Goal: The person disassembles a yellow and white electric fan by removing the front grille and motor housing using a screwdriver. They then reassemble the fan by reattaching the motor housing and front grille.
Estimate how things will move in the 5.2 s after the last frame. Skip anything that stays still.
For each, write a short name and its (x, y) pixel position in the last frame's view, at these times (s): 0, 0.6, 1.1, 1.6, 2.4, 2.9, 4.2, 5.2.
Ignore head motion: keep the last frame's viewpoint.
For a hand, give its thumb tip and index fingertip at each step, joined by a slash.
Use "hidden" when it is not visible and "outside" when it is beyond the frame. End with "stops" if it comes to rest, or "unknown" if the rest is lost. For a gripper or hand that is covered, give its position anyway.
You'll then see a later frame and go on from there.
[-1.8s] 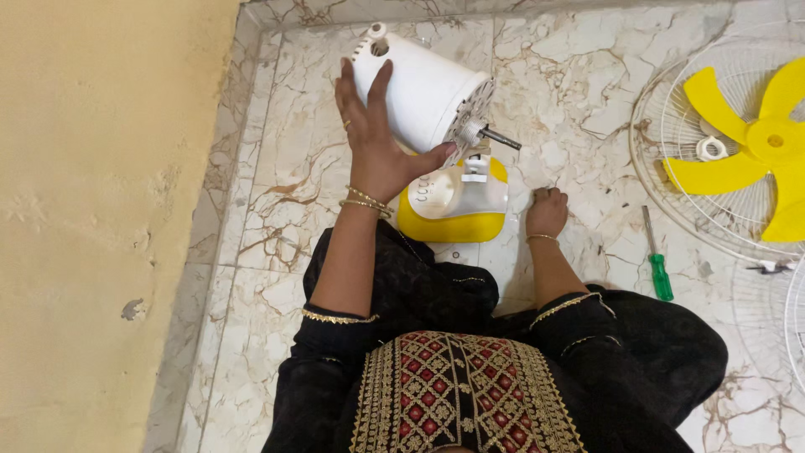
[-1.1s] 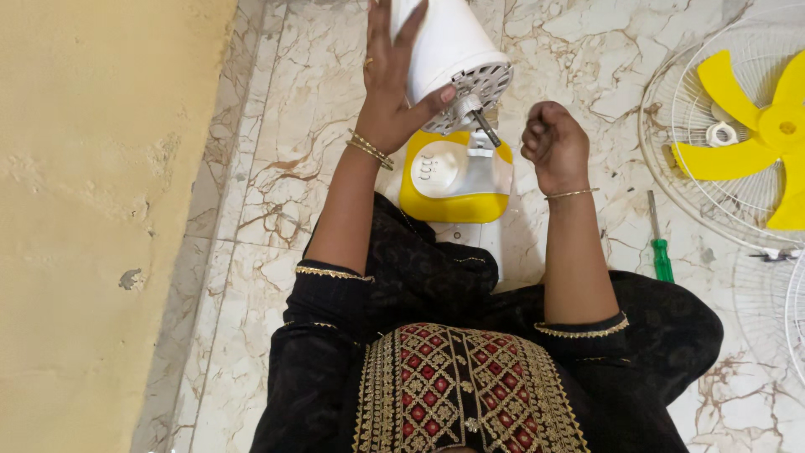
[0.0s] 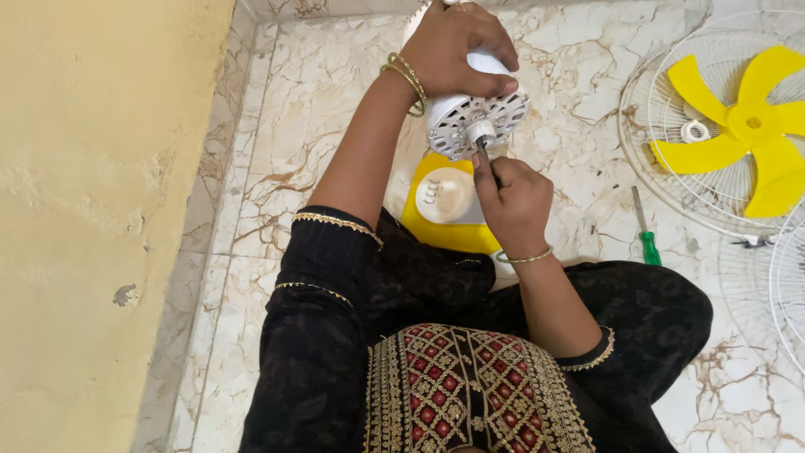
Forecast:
yellow and white fan body with motor housing: (474, 107) (492, 86) (474, 42) (483, 14) (475, 25) outside outside outside
left hand: (506, 92)/(501, 71) (535, 68)/(533, 51) (463, 110)/(478, 53) (470, 74)/(478, 52) (486, 102)/(504, 90) (480, 82)/(498, 53) (487, 74)/(510, 55) (511, 77)/(510, 58)
right hand: (477, 159)/(495, 188) (491, 144)/(512, 171) (475, 110)/(492, 137) (464, 79)/(484, 109) (511, 33)/(524, 12) outside/(546, 3) outside/(561, 1) outside/(559, 1)

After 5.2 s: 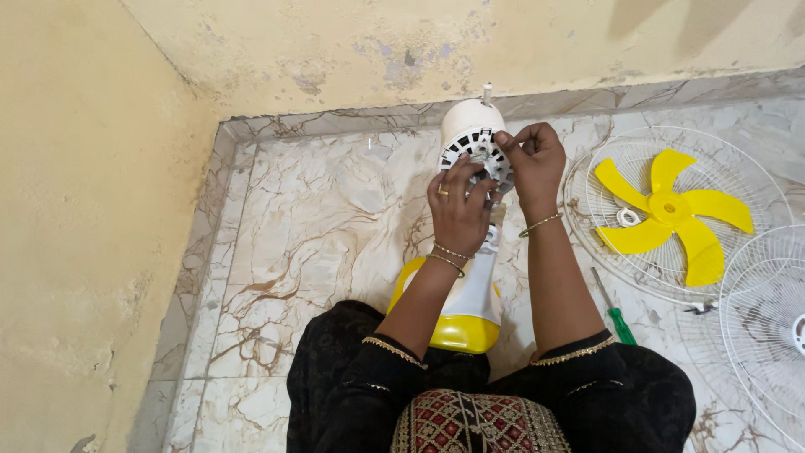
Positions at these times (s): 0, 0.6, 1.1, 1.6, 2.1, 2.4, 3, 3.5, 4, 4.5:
right hand: (499, 135)/(518, 144) (503, 137)/(519, 140) (528, 179)/(523, 161) (509, 166)/(509, 157) (539, 193)/(537, 168) (548, 198)/(550, 187) (553, 219)/(551, 192) (565, 203)/(553, 192) (522, 171)/(522, 165) (497, 157)/(491, 148)

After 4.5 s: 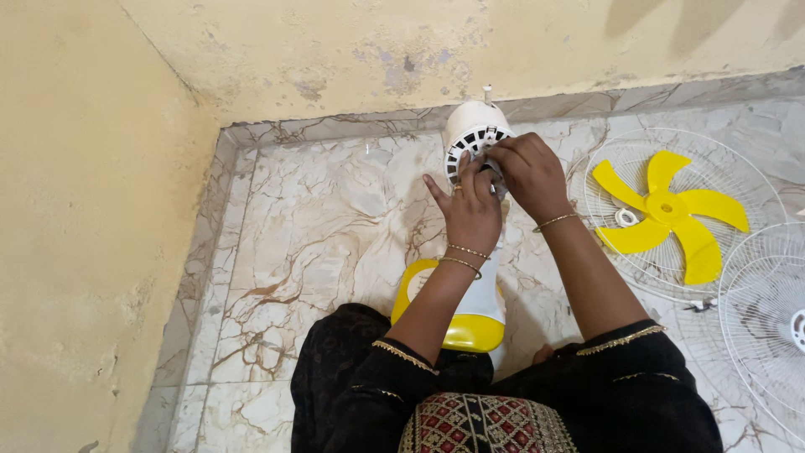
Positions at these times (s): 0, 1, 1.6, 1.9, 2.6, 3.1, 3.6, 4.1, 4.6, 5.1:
yellow and white fan body with motor housing: (477, 136) (476, 139) (475, 140) (479, 141) (498, 163) (495, 161) (490, 156) stops
green-handled screwdriver: (616, 313) (616, 313) (616, 313) (616, 313) (616, 339) (621, 320) (579, 235) (549, 219) (538, 219) (535, 215)
small metal screw: hidden hidden (483, 154) (490, 152) (498, 162) stops
left hand: (491, 190)/(488, 176) (487, 193)/(493, 178) (489, 191)/(490, 174) (490, 190)/(493, 174) (497, 211)/(501, 197) (492, 209)/(502, 195) (498, 196)/(505, 185) stops
right hand: (498, 159)/(493, 150) (495, 155)/(496, 151) (489, 149)/(507, 155) (497, 153)/(510, 156) (610, 340)/(634, 343) (618, 322)/(635, 335) (591, 267)/(609, 266) (560, 245)/(579, 236) (551, 244)/(569, 230) (548, 240)/(565, 227)

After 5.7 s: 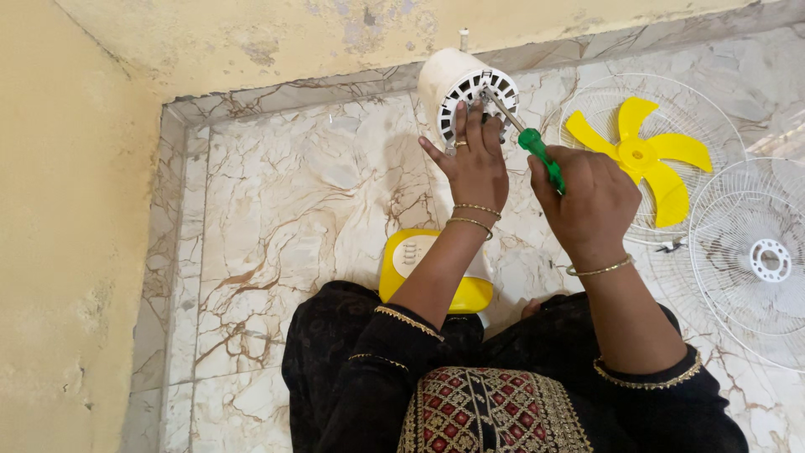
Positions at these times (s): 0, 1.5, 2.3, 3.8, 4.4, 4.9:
green-handled screwdriver: (528, 138) (525, 141) (519, 135) (550, 139) (556, 137) (566, 136)
right hand: (532, 159)/(550, 155) (549, 177)/(544, 155) (523, 168)/(544, 158) (550, 172)/(598, 159) (556, 162)/(593, 156) (560, 155)/(598, 156)

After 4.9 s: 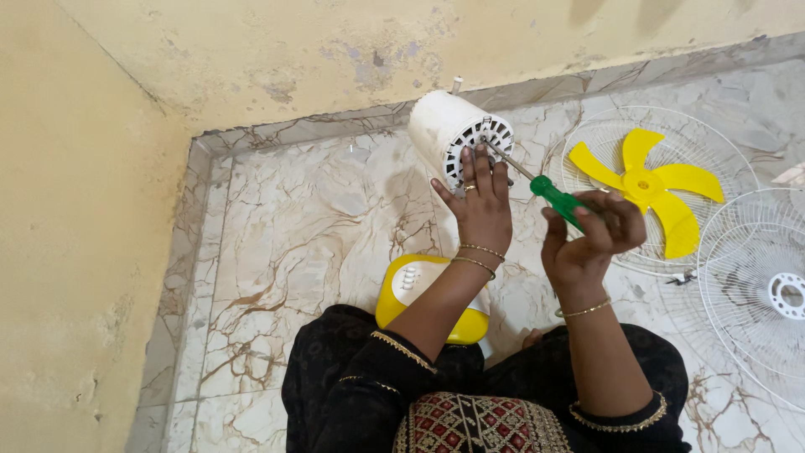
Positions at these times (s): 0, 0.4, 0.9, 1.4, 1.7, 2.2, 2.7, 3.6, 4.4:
yellow and white fan body with motor housing: (460, 133) (454, 130) (446, 129) (441, 128) (443, 126) (437, 128) (440, 125) stops
green-handled screwdriver: (540, 185) (546, 175) (544, 185) (543, 185) (538, 184) (539, 180) (534, 187) (544, 183) (558, 181)
right hand: (548, 198)/(582, 201) (558, 202)/(595, 195) (559, 209)/(604, 202) (566, 208)/(593, 210) (553, 218)/(585, 210) (557, 212)/(596, 206) (552, 205)/(574, 208) (570, 199)/(584, 187) (576, 207)/(605, 201)

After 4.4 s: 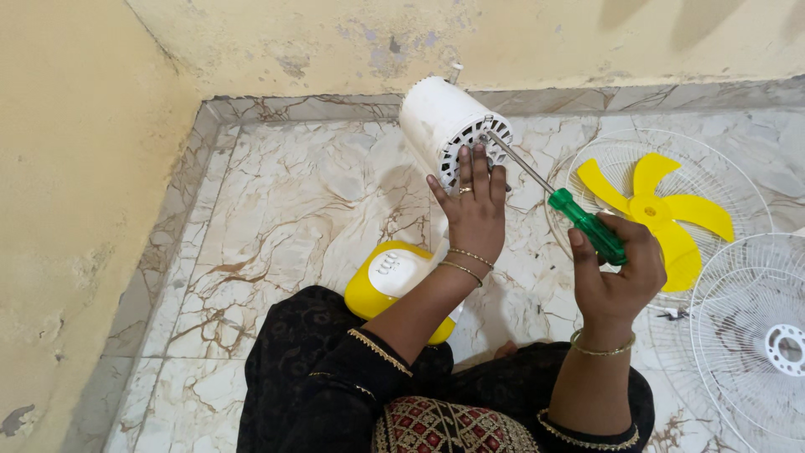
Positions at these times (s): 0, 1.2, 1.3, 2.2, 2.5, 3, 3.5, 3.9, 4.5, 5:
green-handled screwdriver: (558, 199) (554, 196) (555, 195) (558, 203) (554, 198) (553, 197) (532, 203) (541, 200) (542, 203) (553, 206)
right hand: (572, 228)/(602, 226) (580, 224)/(586, 218) (579, 223)/(588, 217) (580, 235)/(596, 223) (571, 229)/(588, 216) (570, 229)/(587, 221) (538, 242)/(567, 235) (553, 239)/(585, 238) (549, 241)/(569, 237) (569, 235)/(592, 234)

